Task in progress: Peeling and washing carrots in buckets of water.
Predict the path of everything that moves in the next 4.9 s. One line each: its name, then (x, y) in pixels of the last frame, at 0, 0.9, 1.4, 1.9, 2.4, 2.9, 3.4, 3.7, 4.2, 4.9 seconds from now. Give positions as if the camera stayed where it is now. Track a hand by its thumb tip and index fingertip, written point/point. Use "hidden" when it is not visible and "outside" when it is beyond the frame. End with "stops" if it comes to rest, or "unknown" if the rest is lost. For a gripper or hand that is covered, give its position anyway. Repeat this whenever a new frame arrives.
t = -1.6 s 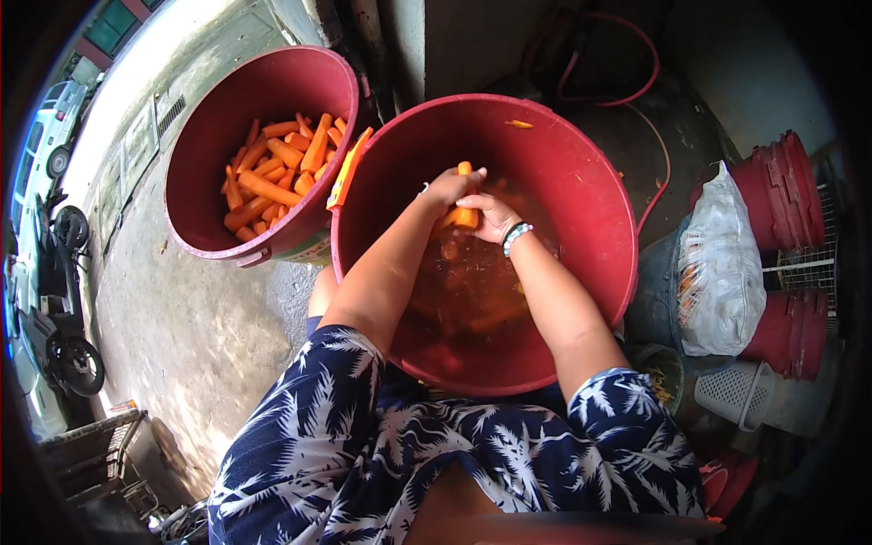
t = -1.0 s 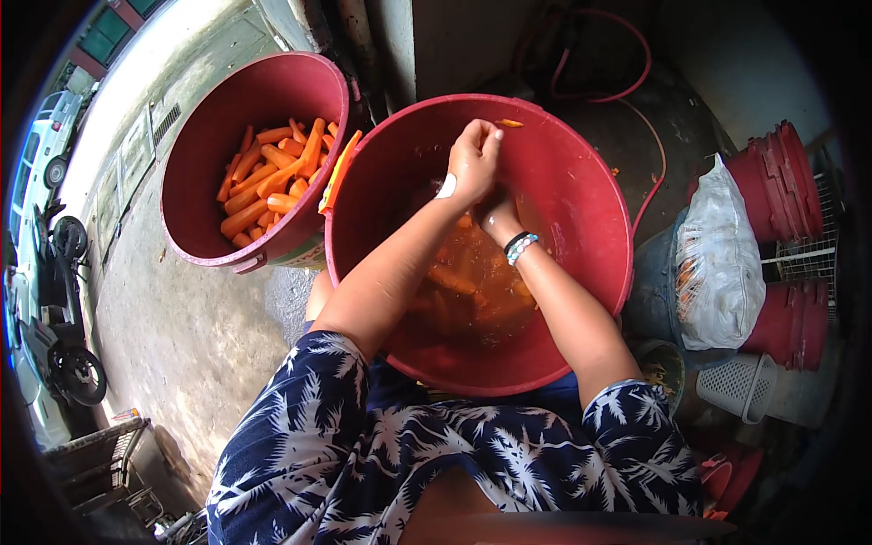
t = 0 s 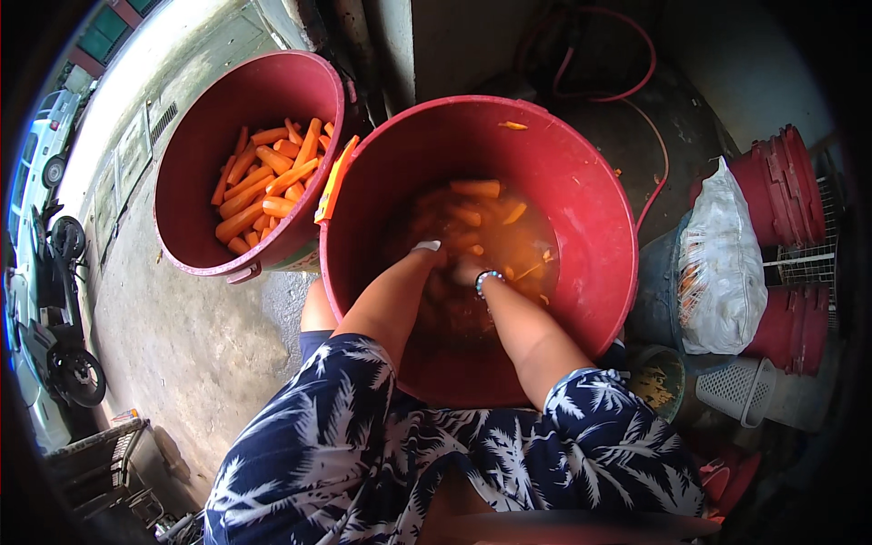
thick peeled carrot: hidden (461, 252) (492, 195) (488, 174) (518, 176) (528, 170) (377, 61) (234, 149) hidden hidden
left hand: (460, 263)/(458, 251) (495, 207)/(486, 186) (477, 143)/(485, 163) (498, 132)/(503, 148) (553, 179)/(543, 182) (520, 139)/(536, 152) (398, 45)/(407, 44) (468, 80)/(470, 67) (477, 232)/(480, 219) (539, 238)/(541, 230)
right hand: (467, 257)/(467, 251) (457, 255)/(459, 252) (478, 211)/(492, 179) (482, 216)/(497, 191) (520, 178)/(528, 165) (520, 185)/(528, 174) (518, 193)/(526, 148) (540, 178)/(547, 157) (544, 171)/(551, 156) (553, 159)/(551, 148)

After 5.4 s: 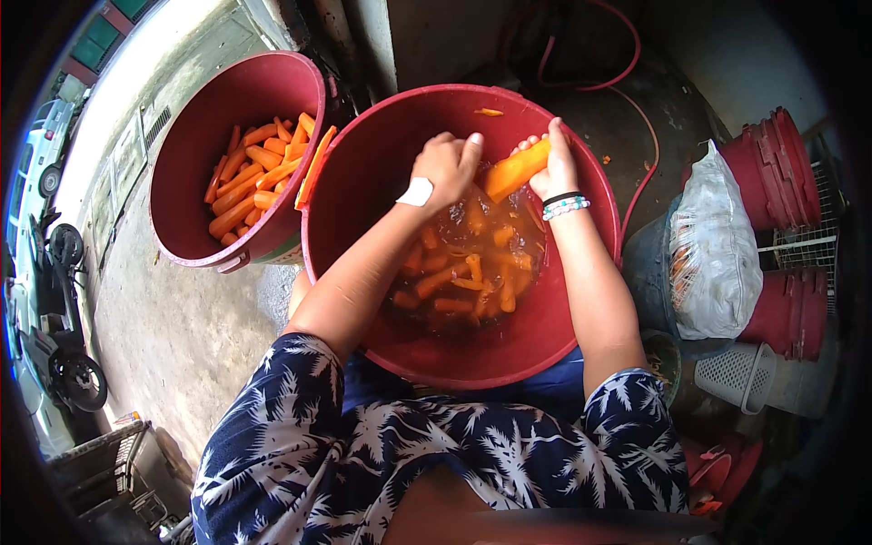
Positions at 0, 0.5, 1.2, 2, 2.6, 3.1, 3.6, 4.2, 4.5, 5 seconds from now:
orange plastic peeler: (315, 168) (315, 168) (306, 175) (552, 112) (558, 113) (526, 117) (603, 112) (555, 109) (541, 113) (485, 134)
large long carrot: (518, 168) (531, 185) (493, 181) (502, 168) (494, 164) (483, 148) (486, 132) (447, 137) (451, 135) (464, 164)
left hand: (480, 154)/(466, 154) (497, 169)/(499, 162) (499, 187)/(474, 172) (499, 204)/(491, 184) (504, 188)/(479, 174) (492, 153)/(468, 162) (488, 146)/(487, 155) (428, 110)/(466, 118) (432, 109)/(469, 123) (450, 118)/(480, 139)
right hand: (556, 117)/(541, 134) (591, 119)/(547, 145) (359, 158)/(336, 149) (550, 111)/(560, 96) (555, 110)/(565, 98) (522, 120)/(533, 101) (600, 105)/(619, 104) (552, 108)/(568, 105) (535, 114)/(553, 105) (481, 135)/(491, 110)

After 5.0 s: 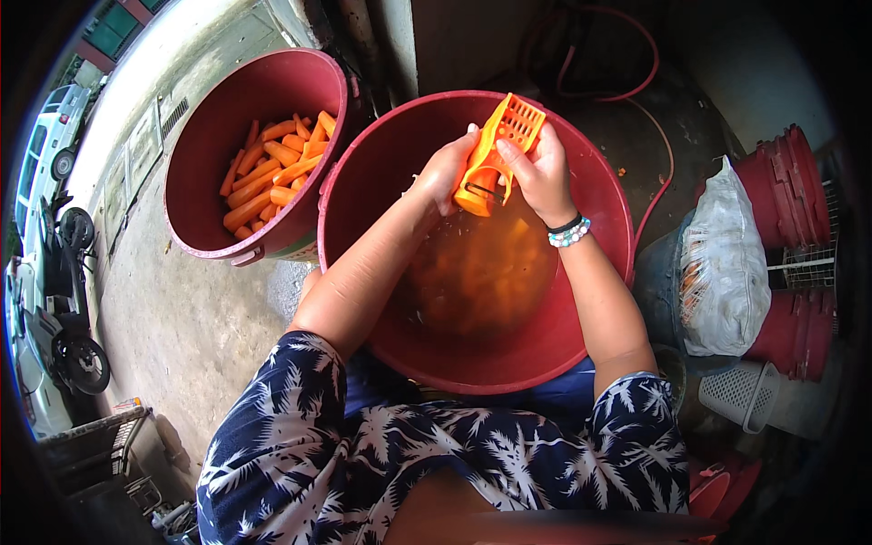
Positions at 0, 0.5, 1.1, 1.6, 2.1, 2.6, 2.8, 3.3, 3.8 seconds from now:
orange plastic peeler: (505, 142) (567, 125) (521, 130) (493, 122) (327, 175) (338, 168) stops
large long carrot: (484, 170) (474, 147) (489, 174) (490, 198) (470, 220) (455, 238) (444, 136) (262, 172) (262, 172)
slender peeled carrot: hidden hidden hidden hidden hidden hidden hidden (448, 248) (491, 183)
left hand: (472, 124)/(500, 147) (468, 115)/(495, 135) (478, 129)/(506, 151) (497, 204)/(492, 184) (486, 218)/(471, 217) (457, 240)/(448, 227) (460, 164)/(449, 128) (486, 174)/(468, 149) (495, 224)/(486, 213)
right hand: (503, 143)/(513, 118) (572, 120)/(582, 110) (519, 131)/(533, 112) (495, 125)/(494, 120) (367, 165)/(327, 150) (495, 253)/(501, 247) (472, 261)/(481, 253) (450, 249)/(463, 239) (502, 169)/(496, 162)

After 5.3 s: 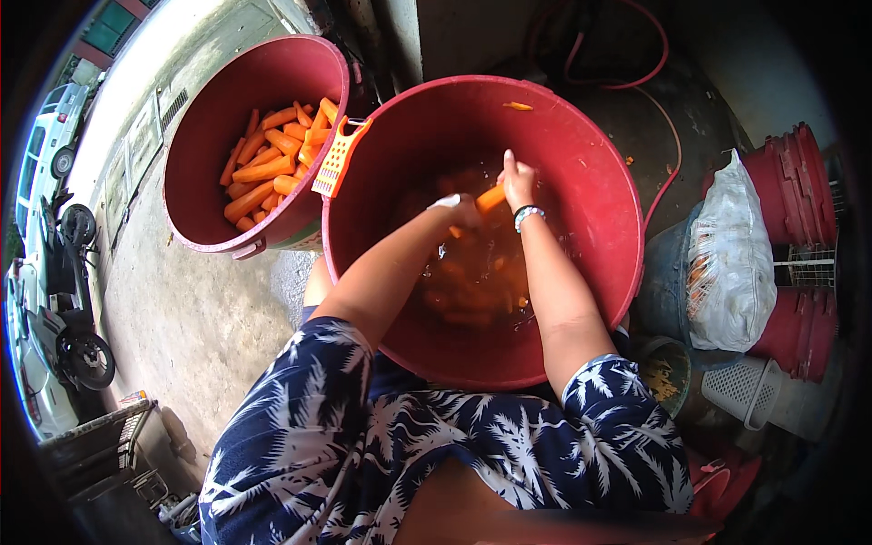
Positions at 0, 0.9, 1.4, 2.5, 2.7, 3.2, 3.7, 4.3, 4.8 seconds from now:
peeled carrot: hidden hidden (474, 172) (461, 156) (466, 167) (481, 163) hidden hidden hidden
left hand: (481, 231)/(470, 221) (336, 86)/(306, 27) (477, 132)/(483, 151) (494, 167)/(486, 148) (497, 183)/(488, 137) (488, 172)/(510, 139) (409, 83)/(385, 39) (458, 219)/(444, 207) (510, 153)/(496, 147)
right hand: (509, 153)/(502, 175) (462, 238)/(472, 229) (474, 183)/(458, 175) (473, 183)/(482, 164) (481, 178)/(496, 159) (546, 128)/(556, 111) (589, 138)/(593, 129) (574, 132)/(583, 119) (520, 149)/(518, 143)

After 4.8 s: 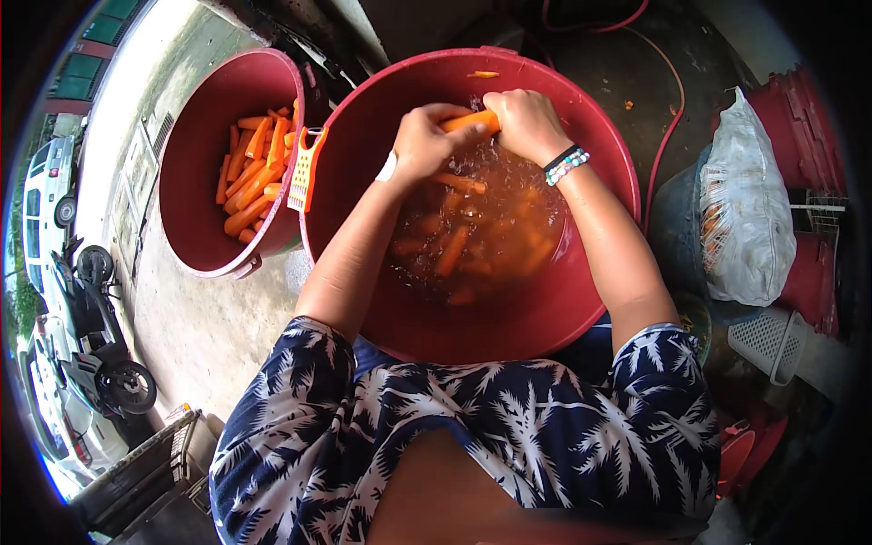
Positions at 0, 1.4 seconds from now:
left hand: (480, 130)/(466, 124) (477, 129)/(482, 113)
right hand: (494, 120)/(491, 115) (523, 87)/(517, 81)

